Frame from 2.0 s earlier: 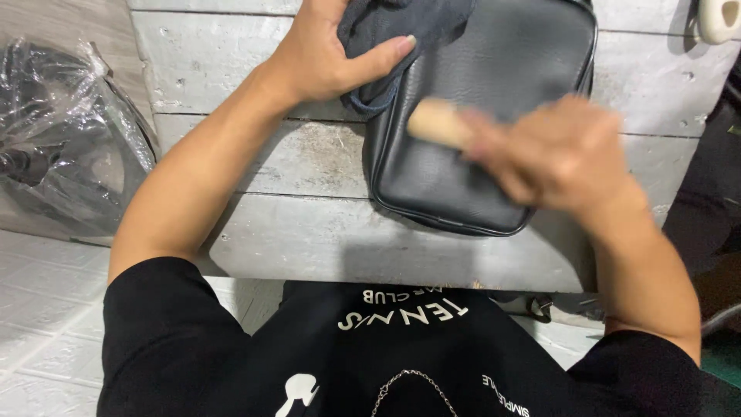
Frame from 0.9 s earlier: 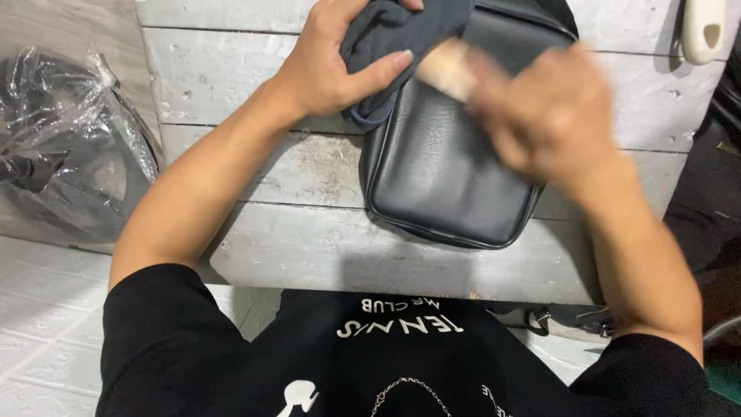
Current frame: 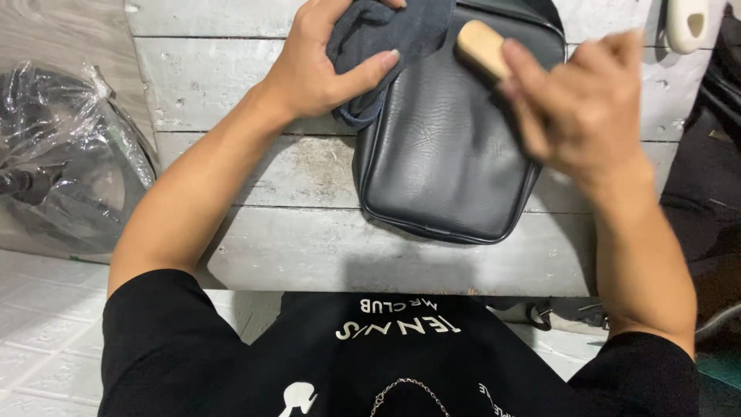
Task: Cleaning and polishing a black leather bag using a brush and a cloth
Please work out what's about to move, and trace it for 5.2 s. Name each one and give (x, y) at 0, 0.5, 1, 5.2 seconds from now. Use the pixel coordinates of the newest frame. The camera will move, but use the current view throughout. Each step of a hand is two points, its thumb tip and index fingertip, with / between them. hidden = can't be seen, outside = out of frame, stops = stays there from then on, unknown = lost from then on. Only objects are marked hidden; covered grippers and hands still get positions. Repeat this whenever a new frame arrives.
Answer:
wooden brush: (496, 58) (486, 60) (456, 142) (526, 70)
left hand: (393, 54)/(394, 9) (390, 54)/(383, 14) (398, 34)/(390, 12) unknown
right hand: (506, 76)/(505, 46) (498, 74)/(496, 47) (471, 150)/(457, 119) (546, 87)/(554, 99)

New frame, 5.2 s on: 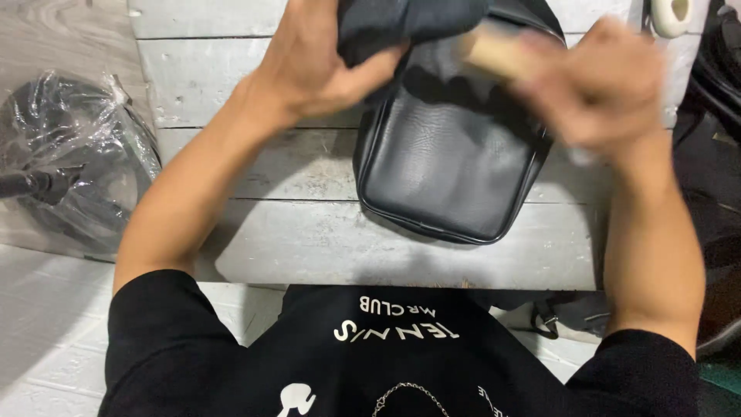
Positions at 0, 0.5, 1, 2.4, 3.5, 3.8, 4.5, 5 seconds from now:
black leather bag: (457, 125) (457, 125) (457, 125) (474, 84) (454, 110) stops
wooden brush: (505, 58) (518, 12) (619, 8) outside (578, 6) (576, 4) outside (530, 2)
dark blue-grey cloth: hidden (486, 178) (344, 11) (298, 14) (298, 14) (341, 8) (469, 151) (447, 133)
right hand: (524, 73)/(534, 86) (521, 24)/outside outside/(608, 45) outside outside outside (530, 10)/outside (527, 12)/(541, 31)

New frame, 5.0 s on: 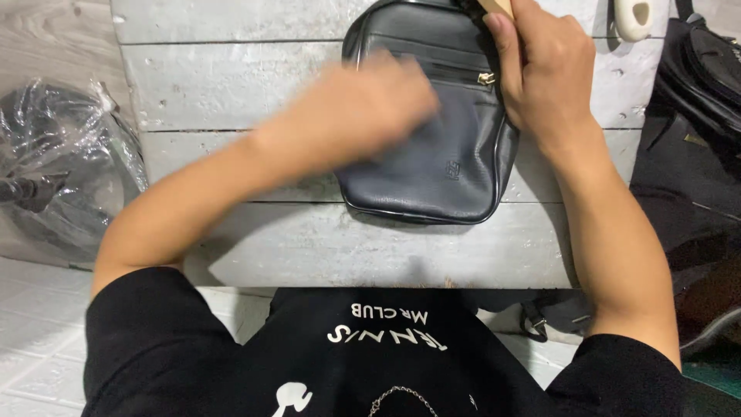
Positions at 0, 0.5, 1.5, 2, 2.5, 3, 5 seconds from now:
wooden brush: (500, 10) (427, 94) (400, 85) (403, 39) (420, 19) (400, 89) (463, 25)
dark blue-grey cloth: (423, 133) (342, 29) outside outside outside (348, 3) (288, 14)
left hand: (400, 113)/(411, 106) (377, 44)/(361, 4) (358, 18)/(354, 7) (357, 13)/(353, 2) (357, 13)/(355, 3) (358, 16)/(355, 2) (334, 63)/(354, 40)
right hand: (497, 19)/(512, 37) (447, 106)/(437, 77) (430, 84)/(418, 53) (423, 51)/(419, 18) (424, 62)/(416, 29) (430, 85)/(420, 66) (485, 53)/(487, 8)

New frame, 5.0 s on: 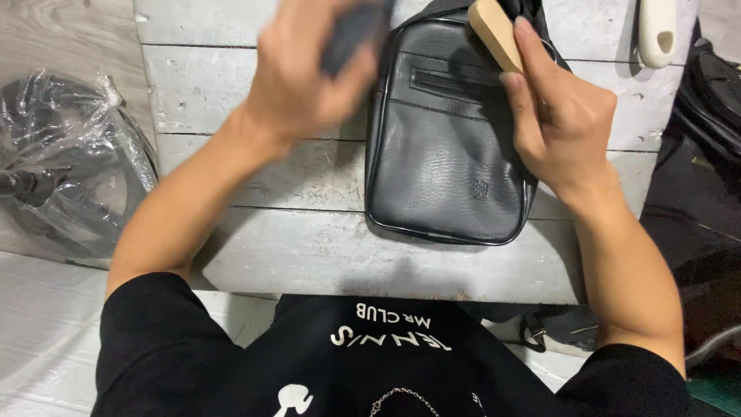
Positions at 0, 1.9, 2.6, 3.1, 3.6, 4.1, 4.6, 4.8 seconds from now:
black leather bag: (454, 130) (454, 130) (454, 130) (454, 130) (451, 120) (443, 114) stops
wooden brush: (500, 41) (486, 54) (491, 48) (437, 139) (438, 158) (482, 56) (483, 60) (430, 174)
dark blue-grey cloth: (357, 32) hidden (415, 83) (382, 66) (385, 45) (399, 114) (411, 67) (401, 33)
right hand: (519, 70)/(528, 25) (499, 79)/(509, 33) (511, 72)/(532, 75) (464, 149)/(503, 160) (463, 167)/(503, 181) (493, 78)/(524, 98) (494, 81)/(524, 101) (477, 172)/(500, 171)

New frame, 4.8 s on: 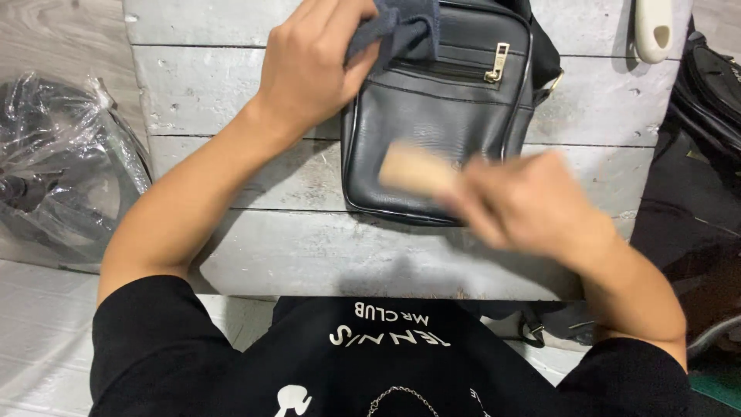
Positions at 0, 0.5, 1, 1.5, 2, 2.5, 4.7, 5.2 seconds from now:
black leather bag: (438, 112) (438, 112) (438, 112) (438, 112) (438, 112) (438, 112) hidden (415, 110)
wooden brush: (426, 173) (441, 161) (494, 48) (480, 46) (487, 43) (473, 118) (452, 156) (464, 111)
dark blue-grey cloth: (396, 31) (402, 33) (394, 37) (433, 91) (397, 35) (394, 26) hidden hidden
left hand: (372, 41)/(367, 22) (377, 45)/(373, 25) (384, 56)/(374, 24) (422, 102)/(421, 111) (385, 52)/(380, 17) (388, 45)/outside unknown
right hand: (473, 170)/(497, 169) (469, 171)/(508, 187) (502, 85)/(527, 100) (491, 74)/(516, 89) (495, 74)/(521, 91) (480, 140)/(526, 159) (473, 175)/(516, 187) (467, 145)/(509, 167)

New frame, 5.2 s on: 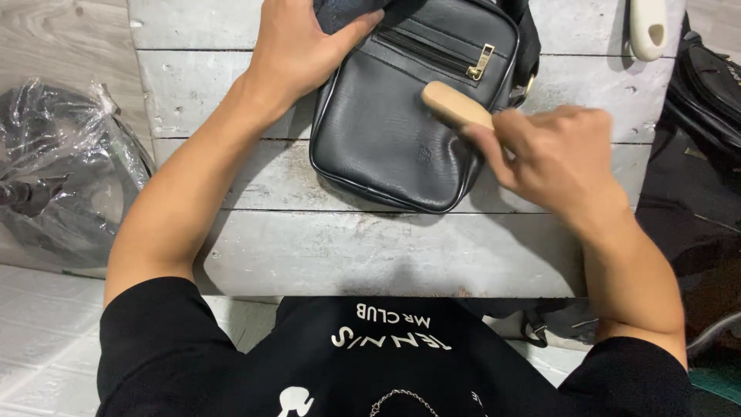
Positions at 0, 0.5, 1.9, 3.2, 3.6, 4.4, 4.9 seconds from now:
wooden brush: (463, 110) (478, 46) (456, 184) (467, 124) (500, 30) (494, 51) (452, 107)
dark blue-grey cloth: hidden (396, 44) (402, 31) (401, 34) (466, 72) (363, 17) (346, 4)
right hand: (467, 144)/(509, 165) (492, 69)/(510, 82) (488, 186)/(509, 183) (488, 140)/(503, 137) (507, 61)/(525, 90) (498, 88)/(532, 106) (479, 114)/(514, 138)

